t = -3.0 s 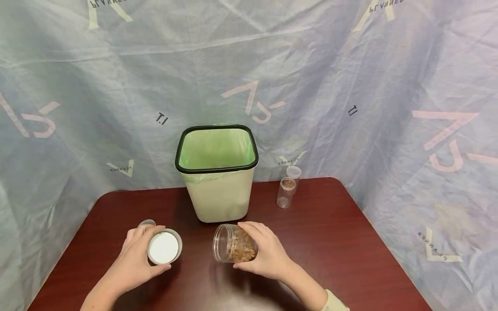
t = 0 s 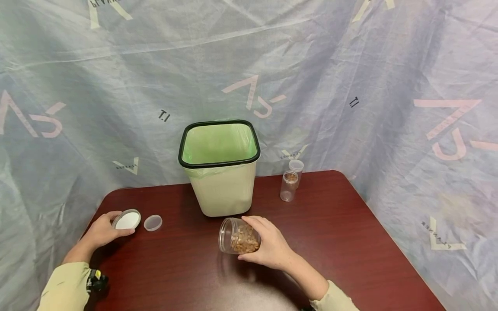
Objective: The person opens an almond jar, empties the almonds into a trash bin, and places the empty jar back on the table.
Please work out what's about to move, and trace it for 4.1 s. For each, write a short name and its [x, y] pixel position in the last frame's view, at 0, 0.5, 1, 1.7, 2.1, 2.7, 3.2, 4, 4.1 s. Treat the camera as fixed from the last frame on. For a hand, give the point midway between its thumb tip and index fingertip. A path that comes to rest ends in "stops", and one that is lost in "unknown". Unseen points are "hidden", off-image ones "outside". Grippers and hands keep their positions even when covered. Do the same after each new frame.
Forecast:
wide clear plastic almond jar: [240, 236] [240, 236] [240, 238] [239, 239] [239, 240] [242, 239] [247, 234] [262, 208] [264, 204]
left hand: [127, 223] [129, 224] [129, 224] [127, 223] [124, 219] [140, 184] [155, 171] [176, 141] [176, 139]

